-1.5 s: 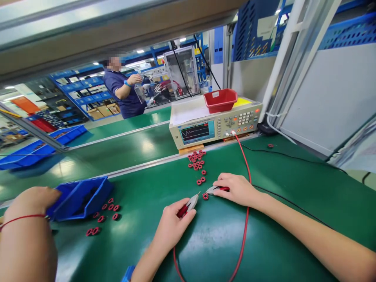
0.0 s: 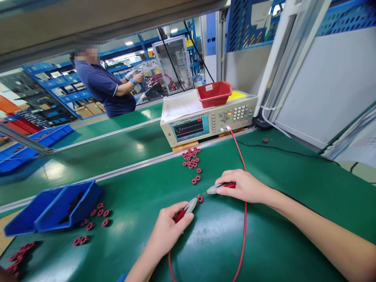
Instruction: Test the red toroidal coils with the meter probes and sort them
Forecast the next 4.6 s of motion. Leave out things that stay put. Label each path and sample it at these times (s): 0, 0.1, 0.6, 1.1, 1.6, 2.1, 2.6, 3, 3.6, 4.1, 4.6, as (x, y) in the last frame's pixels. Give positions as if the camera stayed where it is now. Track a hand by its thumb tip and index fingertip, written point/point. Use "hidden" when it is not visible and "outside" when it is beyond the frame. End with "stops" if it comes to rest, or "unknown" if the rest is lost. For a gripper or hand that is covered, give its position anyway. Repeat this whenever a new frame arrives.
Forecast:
grey and red test clip with black cable: (220, 187) (220, 188) (217, 188) (217, 184) (217, 188) (213, 189) (217, 183) (221, 187) (221, 188) (221, 188) (217, 187)
right hand: (217, 190)/(215, 190) (216, 192)/(214, 190) (214, 191)/(211, 188) (213, 186)/(211, 184) (214, 193)/(210, 189) (209, 194)/(206, 189) (215, 183)/(216, 188) (219, 192)/(217, 193) (218, 193)/(217, 193) (218, 193)/(217, 193) (214, 190)/(212, 191)

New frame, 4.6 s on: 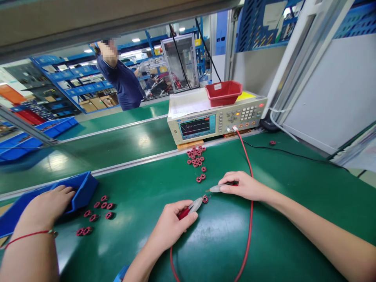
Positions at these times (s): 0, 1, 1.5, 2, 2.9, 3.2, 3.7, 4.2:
grey and red test clip with red cable: (192, 208) (195, 210) (195, 211) (195, 210) (194, 210) (195, 210) (143, 225) (185, 203)
grey and red test clip with black cable: (222, 186) (220, 185) (218, 188) (218, 189) (224, 195) (223, 194) (222, 185) (222, 178)
red toroidal coil: (205, 200) (208, 203) (208, 204) (208, 203) (208, 202) (207, 202) (161, 208) (120, 213)
left hand: (198, 215)/(200, 209) (200, 217)/(200, 219) (199, 217)/(200, 219) (200, 218)/(202, 214) (200, 216)/(202, 211) (200, 217)/(201, 216) (152, 227)/(150, 221) (188, 207)/(188, 206)
right hand: (220, 189)/(217, 190) (218, 187)/(215, 188) (215, 191)/(212, 190) (216, 191)/(213, 191) (222, 201)/(218, 197) (221, 201)/(218, 197) (217, 188)/(219, 188) (218, 178)/(221, 179)

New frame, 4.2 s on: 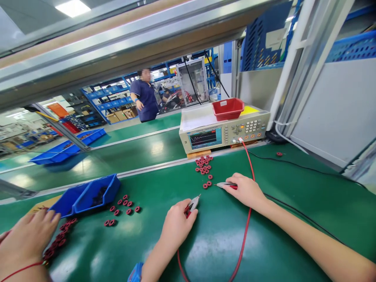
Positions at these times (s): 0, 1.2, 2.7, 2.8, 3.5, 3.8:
grey and red test clip with black cable: (227, 185) (220, 188) (222, 194) stops
red toroidal coil: (209, 183) (206, 193) (206, 202) stops
right hand: (223, 185)/(226, 187) (218, 190)/(219, 190) (220, 197)/(218, 196) stops

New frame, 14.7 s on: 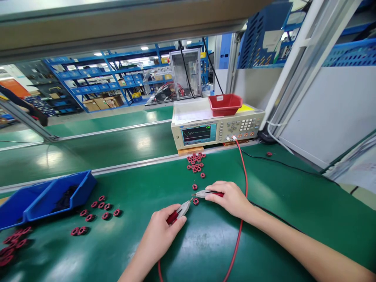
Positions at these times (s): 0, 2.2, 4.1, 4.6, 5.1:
grey and red test clip with red cable: (180, 211) (171, 198) (161, 195) stops
grey and red test clip with black cable: (209, 193) (220, 189) (237, 171) stops
red toroidal coil: (196, 202) hidden hidden (102, 226) (102, 226)
red toroidal coil: (194, 186) (194, 186) (192, 207) stops
left hand: (185, 217)/(187, 214) (172, 199)/(173, 197) unknown
right hand: (205, 195)/(204, 193) (216, 191)/(217, 188) (192, 210)/(192, 200) (193, 212)/(194, 207) (193, 212)/(193, 206)

